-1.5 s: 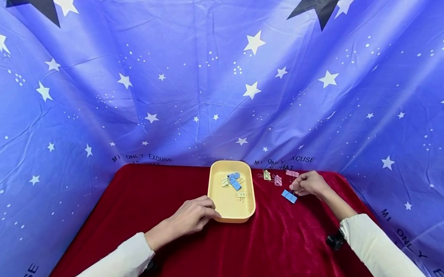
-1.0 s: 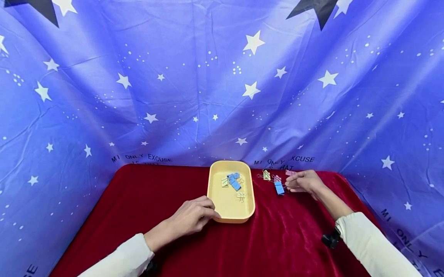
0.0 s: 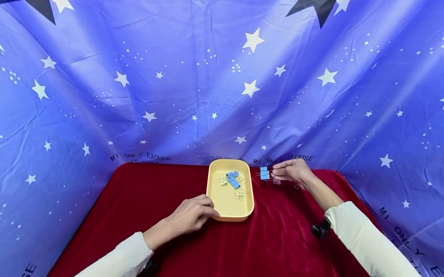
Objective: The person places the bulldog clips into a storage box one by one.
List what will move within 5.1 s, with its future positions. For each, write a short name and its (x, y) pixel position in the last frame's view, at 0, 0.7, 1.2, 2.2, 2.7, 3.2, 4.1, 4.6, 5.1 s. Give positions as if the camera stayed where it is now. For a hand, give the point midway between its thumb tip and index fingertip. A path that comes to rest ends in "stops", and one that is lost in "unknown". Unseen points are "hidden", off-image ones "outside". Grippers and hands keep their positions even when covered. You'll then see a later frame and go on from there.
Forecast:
blue bulldog clip: (264, 173) (247, 171) (235, 176) (232, 189) stops
right hand: (280, 170) (261, 166) (249, 170) (249, 175) (262, 173) (279, 174) (309, 175) (320, 178) (325, 183)

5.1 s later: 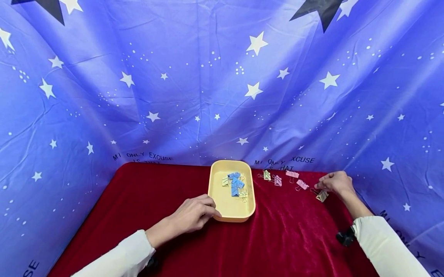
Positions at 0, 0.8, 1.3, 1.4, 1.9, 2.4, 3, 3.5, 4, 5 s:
yellow bulldog clip: (322, 196) (321, 196) (320, 197) (318, 196) (307, 192) (289, 185) (273, 181) (263, 177) (251, 176) (232, 179)

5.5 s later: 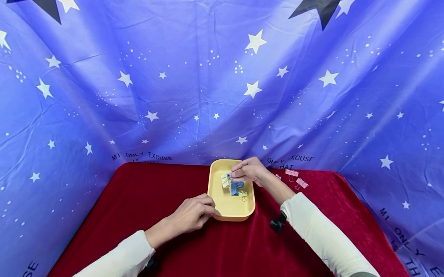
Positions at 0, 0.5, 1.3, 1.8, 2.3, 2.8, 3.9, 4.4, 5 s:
yellow bulldog clip: (225, 182) (222, 192) stops
pink bulldog clip: (302, 183) (302, 183) (302, 183) (302, 183) (302, 183) (302, 183) (300, 180) (303, 177) (292, 172)
right hand: (237, 174) (238, 175) (260, 171) (277, 171) (297, 176) (307, 180) (314, 181) (318, 176) (307, 172)

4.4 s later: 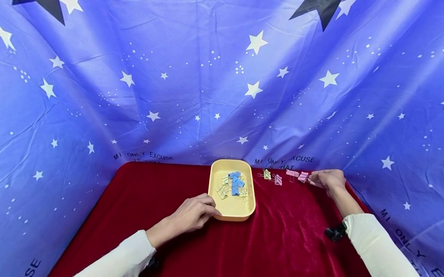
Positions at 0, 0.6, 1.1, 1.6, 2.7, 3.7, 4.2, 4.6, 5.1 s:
pink bulldog clip: (303, 177) (293, 173) (275, 169) (260, 171) (241, 186) (238, 208) stops
right hand: (319, 176) (308, 173) (289, 168) (275, 167) (253, 180) (251, 188) (264, 182) (277, 177) (288, 176)

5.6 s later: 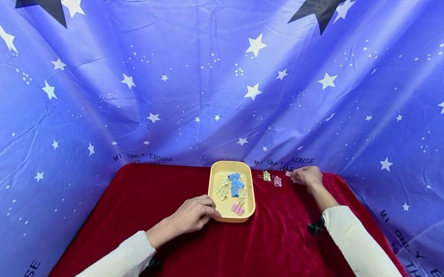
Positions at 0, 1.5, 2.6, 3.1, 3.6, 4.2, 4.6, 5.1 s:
pink bulldog clip: (289, 174) hidden (276, 176) (267, 175) (256, 176) (240, 184) (233, 188) (229, 200)

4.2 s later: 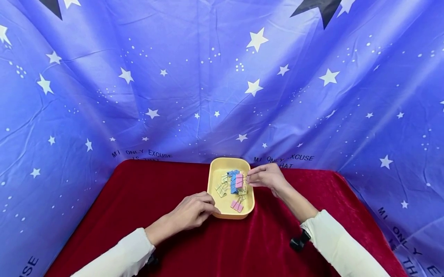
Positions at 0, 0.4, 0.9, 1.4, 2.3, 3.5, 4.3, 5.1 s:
pink bulldog clip: (239, 181) (233, 185) (229, 197) stops
right hand: (253, 178) (245, 182) (239, 186) (244, 187) (267, 179) (278, 173) (281, 176) (291, 172)

